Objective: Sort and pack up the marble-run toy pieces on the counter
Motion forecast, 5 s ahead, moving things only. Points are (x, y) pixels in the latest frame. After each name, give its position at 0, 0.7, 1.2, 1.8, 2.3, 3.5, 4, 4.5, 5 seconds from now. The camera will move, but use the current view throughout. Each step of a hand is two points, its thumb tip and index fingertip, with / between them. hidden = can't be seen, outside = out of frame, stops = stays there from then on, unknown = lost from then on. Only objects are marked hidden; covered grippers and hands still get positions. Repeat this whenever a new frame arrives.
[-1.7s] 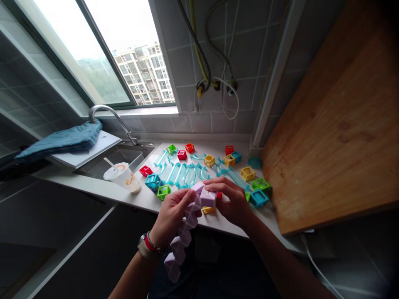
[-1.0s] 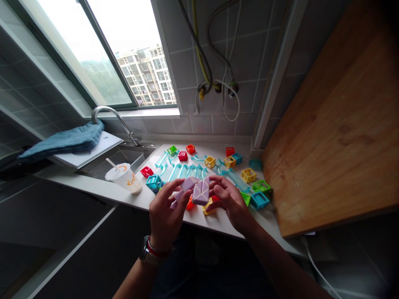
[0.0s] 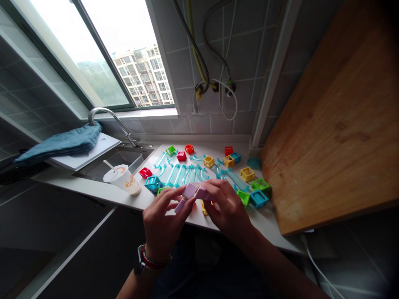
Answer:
lilac snake twist puzzle: (193, 194) (193, 203) (196, 197) (193, 194) (206, 208) (202, 198) (199, 209) (198, 199) (201, 199)
left hand: (192, 202)/(188, 189) (190, 202)/(190, 191) (195, 205)/(192, 188) (193, 200)/(190, 186) (210, 209)/(214, 202) (203, 199)/(201, 202) (198, 198)/(197, 202) (193, 199)/(187, 189) (192, 207)/(189, 193)
right hand: (207, 199)/(199, 188) (209, 202)/(200, 186) (199, 204)/(196, 193) (200, 213)/(200, 181) (205, 193)/(205, 184) (205, 192)/(207, 195) (205, 199)/(196, 190) (218, 182)/(204, 178) (195, 212)/(194, 188)

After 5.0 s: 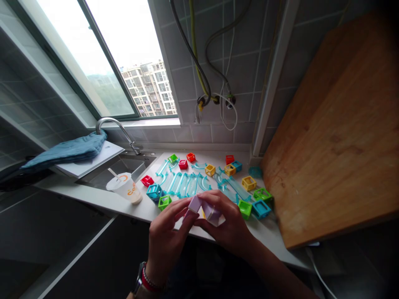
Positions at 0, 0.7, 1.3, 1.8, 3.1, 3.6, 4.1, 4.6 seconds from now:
lilac snake twist puzzle: (203, 208) (205, 194) (214, 211) (214, 224) (199, 218) (199, 207) (198, 206) (189, 194)
left hand: (195, 216)/(192, 203) (200, 211)/(195, 197) (208, 214)/(207, 208) (209, 221)/(218, 229) (196, 223)/(197, 208) (199, 222)/(202, 221) (197, 224)/(197, 222) (183, 203)/(185, 200)
right hand: (198, 222)/(197, 197) (208, 217)/(208, 182) (209, 208)/(205, 203) (224, 224)/(214, 221) (208, 215)/(209, 216) (207, 216)/(206, 211) (203, 210)/(201, 206) (204, 204)/(202, 194)

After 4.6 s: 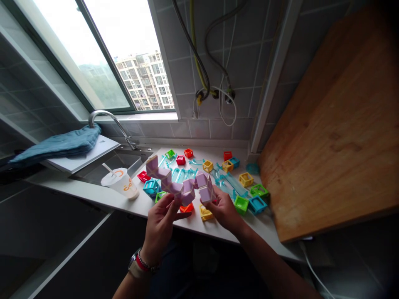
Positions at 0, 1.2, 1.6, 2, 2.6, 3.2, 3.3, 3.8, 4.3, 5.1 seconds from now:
lilac snake twist puzzle: (186, 189) (207, 193) (208, 193) (210, 202) (203, 199) (193, 198) (193, 198) (193, 197) (184, 198) (193, 199)
left hand: (180, 199)/(183, 195) (191, 213)/(198, 204) (192, 214)/(195, 204) (190, 219)/(190, 203) (192, 201)/(189, 189) (195, 205)/(176, 196) (195, 206)/(175, 198) (192, 206)/(175, 192) (180, 202)/(168, 187) (197, 209)/(179, 196)
right hand: (201, 200)/(200, 190) (204, 204)/(211, 199) (205, 203)/(208, 188) (215, 229)/(211, 193) (207, 224)/(203, 196) (206, 200)/(208, 194) (206, 201)/(208, 195) (205, 204)/(208, 198) (198, 235)/(202, 188) (209, 202)/(211, 205)

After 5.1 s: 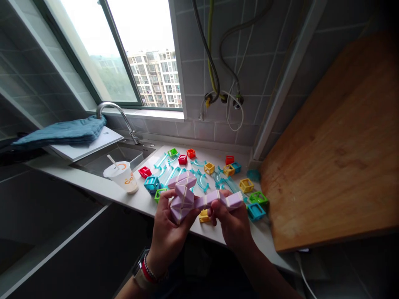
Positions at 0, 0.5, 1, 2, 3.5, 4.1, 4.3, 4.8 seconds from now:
lilac snake twist puzzle: (196, 199) (193, 166) (175, 170) (177, 167) (178, 167) (182, 163) (186, 155) (191, 156)
left hand: (200, 209)/(183, 194) (198, 171)/(184, 164) (173, 175)/(173, 166) (173, 169)/(178, 165) (179, 172)/(179, 165) (180, 171)/(180, 161) (184, 168)/(190, 163) (189, 171)/(196, 165)
right hand: (212, 204)/(213, 206) (204, 165)/(211, 164) (179, 176)/(180, 176) (185, 176)/(183, 169) (185, 162)/(195, 169) (186, 173)/(193, 164) (186, 166)/(193, 157) (192, 163)/(201, 161)

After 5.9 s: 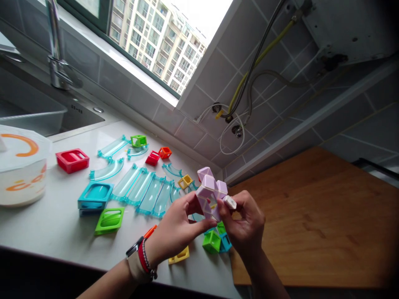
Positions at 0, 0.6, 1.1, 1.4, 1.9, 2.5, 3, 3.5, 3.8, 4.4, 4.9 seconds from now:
lilac snake twist puzzle: (212, 194) (214, 194) (214, 192) (216, 195) (210, 187) (209, 189) (207, 185) (202, 187) (201, 188) (202, 189) (195, 195)
left hand: (220, 227)/(218, 204) (215, 218)/(213, 206) (219, 224)/(213, 208) (220, 230)/(215, 209) (217, 218)/(213, 197) (207, 200)/(214, 193) (216, 211)/(216, 191) (218, 216)/(214, 191) (216, 217)/(212, 192) (214, 216)/(206, 194) (207, 214)/(198, 198)
right hand: (221, 203)/(227, 211) (220, 216)/(226, 210) (219, 214)/(227, 219) (218, 222)/(220, 224) (218, 205)/(221, 214) (218, 199)/(215, 205) (223, 197)/(224, 184) (221, 202)/(217, 189) (216, 209)/(216, 195) (214, 209)/(220, 205) (209, 211)/(217, 203)

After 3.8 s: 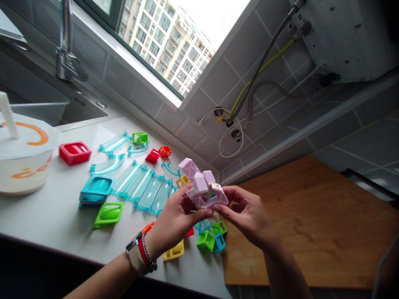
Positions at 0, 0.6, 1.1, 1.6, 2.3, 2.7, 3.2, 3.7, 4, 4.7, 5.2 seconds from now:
lilac snake twist puzzle: (202, 187) (203, 188) (195, 193) (186, 199) (191, 194) (190, 187) (204, 190) (205, 189) (206, 192) (208, 200) (215, 202)
left hand: (216, 214)/(212, 191) (213, 214)/(206, 193) (206, 212)/(198, 196) (196, 211)/(190, 198) (195, 208)/(199, 197) (204, 206)/(205, 194) (210, 206)/(215, 195) (208, 205)/(209, 203) (208, 210)/(204, 197) (205, 208)/(208, 190) (214, 223)/(210, 211)
right hand: (215, 207)/(215, 194) (213, 207)/(219, 205) (209, 209)/(216, 202) (206, 219)/(210, 202) (218, 206)/(215, 212) (216, 213)/(210, 204) (218, 207)/(215, 202) (218, 207)/(213, 203) (217, 211)/(217, 203) (212, 216)/(216, 204) (219, 220)/(220, 209)

